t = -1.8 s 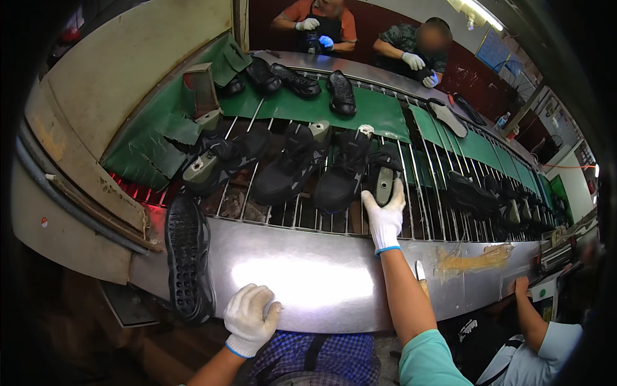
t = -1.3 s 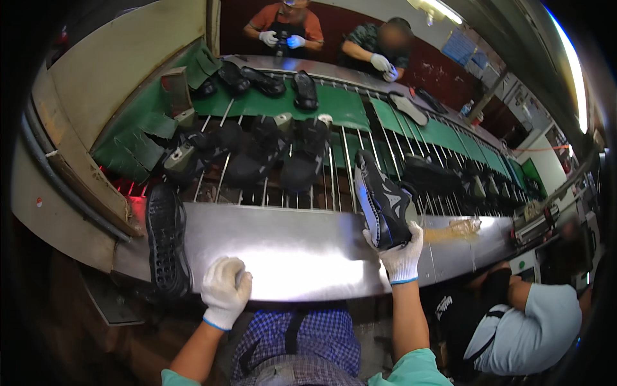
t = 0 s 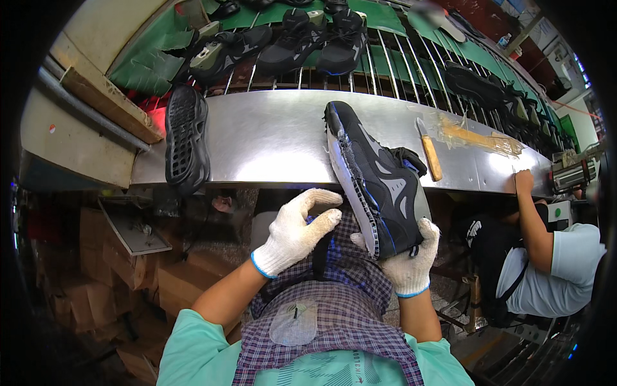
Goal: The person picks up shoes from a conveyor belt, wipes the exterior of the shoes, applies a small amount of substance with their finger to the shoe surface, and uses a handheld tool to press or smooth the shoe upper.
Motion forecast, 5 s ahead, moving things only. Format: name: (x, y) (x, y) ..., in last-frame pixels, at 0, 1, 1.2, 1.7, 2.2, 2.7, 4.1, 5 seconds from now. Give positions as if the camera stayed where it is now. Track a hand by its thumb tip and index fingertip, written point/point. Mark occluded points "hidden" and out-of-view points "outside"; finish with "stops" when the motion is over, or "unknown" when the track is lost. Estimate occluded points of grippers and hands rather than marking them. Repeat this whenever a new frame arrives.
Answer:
black shoe upper on a last: (376, 181) (287, 216) (291, 216) (290, 217) (299, 209) (371, 226) (369, 240) (387, 243)
black rubber sole: (186, 138) (186, 138) (186, 138) (186, 138) (186, 138) (186, 138) (363, 179) (353, 206)
left hand: (337, 215)/(335, 199) (279, 206)/(314, 201) (283, 209)/(311, 210) (282, 210)/(308, 207) (269, 198)/(305, 199) (180, 99)/(163, 97) (339, 188)/(354, 167) (341, 238)/(349, 166)
right hand: (430, 221)/(394, 192) (367, 221)/(355, 201) (355, 209)/(341, 195) (343, 213)/(331, 198) (341, 209)/(335, 188) (450, 132)/(456, 129) (372, 237)/(339, 234) (404, 236)/(370, 230)

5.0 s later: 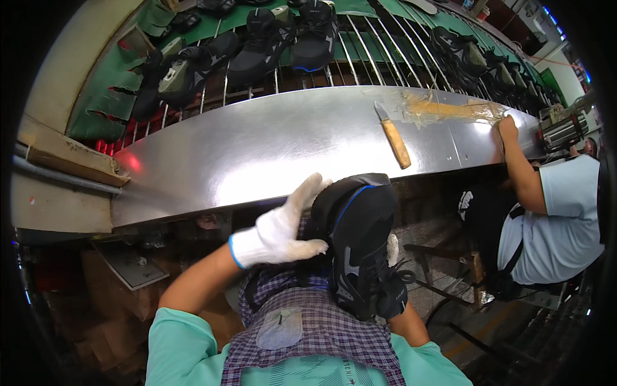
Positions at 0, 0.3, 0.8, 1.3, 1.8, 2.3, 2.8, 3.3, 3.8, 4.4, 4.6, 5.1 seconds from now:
black shoe upper on a last: (364, 249) (380, 247) (377, 247) (380, 244) (330, 237) (339, 238) (281, 257) (283, 249) (288, 250) (287, 250) (284, 257) (283, 253)
black rubber sole: (330, 207) (355, 223) (349, 226) (352, 220) (329, 209) (297, 193) (325, 233) (338, 250) (342, 256) (335, 241) (336, 259) (334, 265)
left hand: (319, 246)/(313, 171) (338, 239)/(347, 199) (340, 247)/(348, 204) (341, 256)/(347, 227) (350, 128)/(369, 141) (292, 246)/(316, 144) (269, 214)/(276, 155) (281, 218)/(287, 145) (289, 212)/(290, 145) (285, 203)/(290, 168) (301, 164)/(294, 166) (292, 158)/(286, 158)
right hand: (389, 229)/(353, 228) (407, 227)/(370, 219) (407, 225)/(369, 216) (412, 226)/(375, 216) (380, 221)/(342, 219) (367, 219)/(328, 223) (348, 301)/(339, 254) (308, 194)/(295, 152) (309, 181)/(305, 134) (337, 256)/(332, 187) (326, 223)/(323, 170) (316, 225)/(312, 178)

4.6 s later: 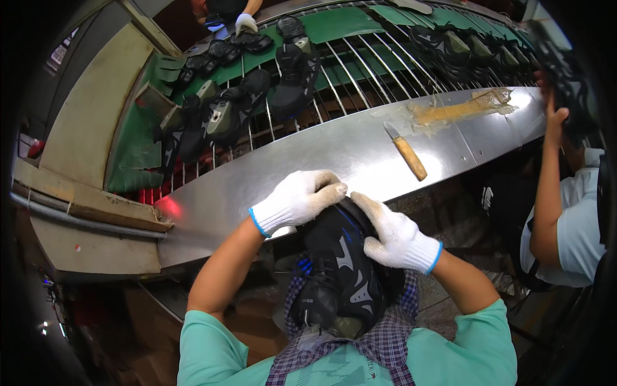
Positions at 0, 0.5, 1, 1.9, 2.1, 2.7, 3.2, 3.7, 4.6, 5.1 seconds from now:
black shoe upper on a last: (339, 270) (339, 267) (334, 268) (328, 285) (330, 284) (334, 272) (319, 269) (363, 243) (365, 238) (373, 246)
black rubber sole: (384, 265) (383, 270) (363, 242) (365, 259) (367, 254) (372, 241) (381, 264) (377, 294) (383, 281) (389, 284)
left hand: (343, 190)/(336, 192) (334, 185)/(327, 185) (324, 178)/(323, 177) (283, 209)/(285, 182) (276, 208)/(287, 181) (342, 282)/(329, 225) (313, 274)/(306, 228) (364, 305)/(357, 263) (385, 297)/(361, 253) (388, 286)/(362, 260)
right hand: (371, 236)/(361, 191) (363, 239)/(353, 200) (374, 265)/(363, 244) (343, 267)/(339, 208) (315, 279)/(311, 186) (383, 222)/(360, 208) (408, 259)/(399, 255) (381, 326)/(376, 271) (391, 306)/(394, 250) (389, 295)/(401, 254)

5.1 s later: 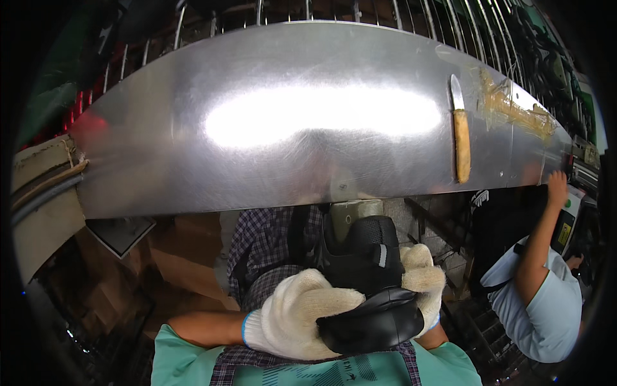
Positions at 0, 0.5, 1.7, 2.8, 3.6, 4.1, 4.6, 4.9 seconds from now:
black shoe upper on a last: (364, 256) (373, 226) (245, 129) (255, 181) (285, 24) (518, 201) (406, 237) (353, 234)
black rubber sole: (371, 323) (389, 277) (247, 74) (238, 118) hidden (583, 122) (466, 218) (415, 242)
left hand: (370, 326)/(351, 290) (352, 307)/(332, 231) (193, 168)/(181, 170) (203, 209)/(145, 167) unknown
right hand: (364, 323)/(394, 278) (394, 259)/(424, 216) (477, 133)/(485, 109) (452, 140)/(475, 107) outside unknown

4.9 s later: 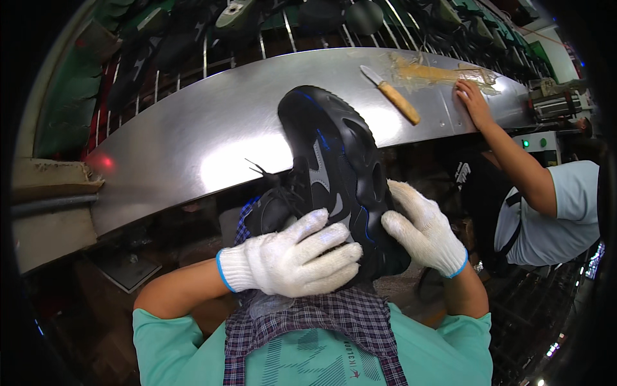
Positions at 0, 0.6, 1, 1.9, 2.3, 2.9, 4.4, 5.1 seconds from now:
black shoe upper on a last: (316, 191) (312, 186) (300, 186) (302, 184) (299, 184) (290, 188) hidden hidden
black rubber sole: (368, 183) (363, 181) (349, 184) (355, 177) (348, 168) (339, 177) hidden hidden
left hand: (336, 275)/(350, 268) (319, 271)/(335, 264) (310, 264)/(328, 254) (319, 265)/(337, 252) (321, 269)/(338, 261) (297, 267)/(318, 256) (137, 175)/(127, 164) (127, 171)/(110, 161)
right hand: (383, 217)/(385, 188) (356, 248)/(393, 250) (355, 229)/(381, 227) (361, 184)/(370, 159) (347, 208)/(366, 165) (329, 207)/(327, 166) unknown

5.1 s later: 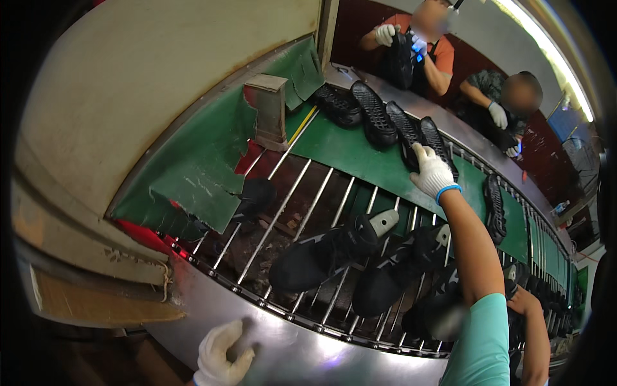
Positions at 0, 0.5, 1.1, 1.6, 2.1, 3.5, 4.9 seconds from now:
black rubber sole: (405, 133) (425, 148) (401, 327) (358, 382) (315, 382) (300, 378) (300, 378)
black rubber sole: (373, 114) (383, 111) (389, 127) (284, 268) (228, 385) (228, 351) (228, 351)
black shoe upper on a last: (400, 270) (400, 270) (400, 270) (400, 270) (400, 270) (408, 278) outside
left hand: (251, 351)/(235, 325) (375, 154)/(375, 125) (385, 153)/(376, 126) (264, 339)/(242, 312) outside (289, 379)/(283, 367) outside
right hand: (414, 176)/(415, 144) (427, 187)/(422, 165) outside outside outside/(331, 381) (438, 280)/(445, 262) outside

